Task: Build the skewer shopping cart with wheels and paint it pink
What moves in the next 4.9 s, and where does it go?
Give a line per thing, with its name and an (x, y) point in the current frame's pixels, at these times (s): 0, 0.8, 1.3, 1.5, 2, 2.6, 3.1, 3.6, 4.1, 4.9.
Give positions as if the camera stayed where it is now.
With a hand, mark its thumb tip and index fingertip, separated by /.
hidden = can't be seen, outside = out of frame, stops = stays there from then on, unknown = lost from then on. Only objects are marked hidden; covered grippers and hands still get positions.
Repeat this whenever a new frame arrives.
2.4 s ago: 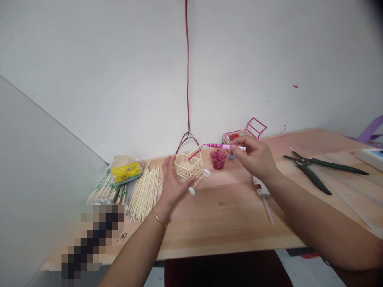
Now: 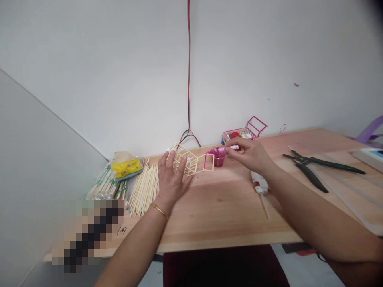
pink paintbrush: (221, 151) (221, 153) (221, 153) (221, 156) (220, 161) (221, 156) (221, 163) (221, 157) (221, 164) (221, 158)
left hand: (191, 174)/(187, 157) (192, 174)/(190, 159) (192, 174)/(190, 158) (191, 174)/(189, 158) (191, 174)/(189, 157) (192, 175)/(194, 161) (191, 175)/(195, 162) (193, 176)/(201, 166) stops
right hand: (227, 149)/(225, 151) (226, 152)/(223, 153) (226, 152)/(223, 153) (225, 155)/(222, 157) (224, 159)/(221, 161) (224, 155)/(219, 156) (223, 161)/(222, 163) (223, 156)/(219, 156) (222, 164)/(221, 166) (222, 158)/(220, 158)

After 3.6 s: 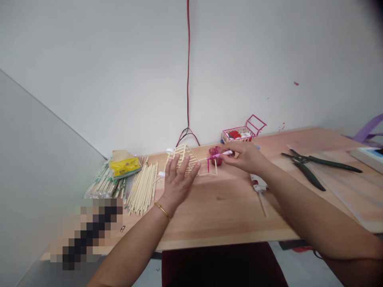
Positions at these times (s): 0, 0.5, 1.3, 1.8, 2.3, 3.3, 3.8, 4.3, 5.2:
pink paintbrush: (220, 155) (220, 163) (220, 156) (220, 161) (220, 160) (226, 140) (223, 145) (222, 148) (224, 144)
left hand: (191, 175)/(200, 164) (192, 176)/(202, 165) (192, 176)/(200, 165) (188, 173)/(193, 160) (189, 173)/(193, 160) (191, 173)/(179, 153) unknown
right hand: (222, 155)/(218, 155) (221, 162)/(220, 164) (221, 156)/(219, 156) (222, 159)/(221, 162) (222, 158)/(222, 161) (232, 138)/(231, 139) (222, 146)/(222, 149) (222, 147)/(223, 149) (230, 139)/(233, 145)

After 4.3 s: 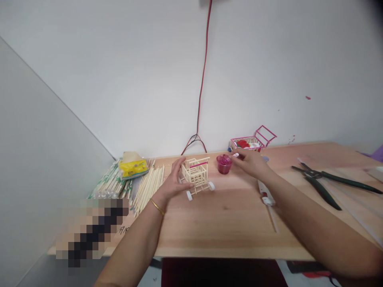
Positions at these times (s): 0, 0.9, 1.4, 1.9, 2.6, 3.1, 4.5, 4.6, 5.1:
bare wooden skewer cart with white wheels: hidden hidden (194, 171) (198, 177) (205, 174) (205, 177) (205, 177) stops
right hand: (231, 155)/(232, 157) (240, 148)/(242, 154) (231, 158)/(232, 153) (214, 198)/(213, 171) (214, 186)/(213, 170) (216, 187)/(210, 174) unknown

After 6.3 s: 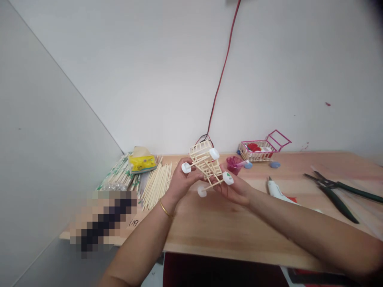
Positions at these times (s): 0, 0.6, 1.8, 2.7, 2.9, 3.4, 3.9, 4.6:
bare wooden skewer cart with white wheels: (205, 163) (199, 169) (205, 171) stops
white hot glue gun: (284, 196) (284, 196) (284, 196) (284, 196) (284, 196) (284, 196) (284, 196) (282, 181)
left hand: (204, 175)/(193, 165) (198, 169)/(189, 164) (204, 174)/(194, 167) (201, 176)/(192, 166) (200, 176)/(192, 166) (201, 178)/(192, 166) stops
right hand: (215, 167)/(208, 169) (208, 175)/(203, 176) (213, 168)/(211, 166) (212, 173)/(210, 173) (212, 174)/(209, 173) (215, 175)/(211, 172) (288, 186)/(280, 175) (274, 190)/(268, 193)

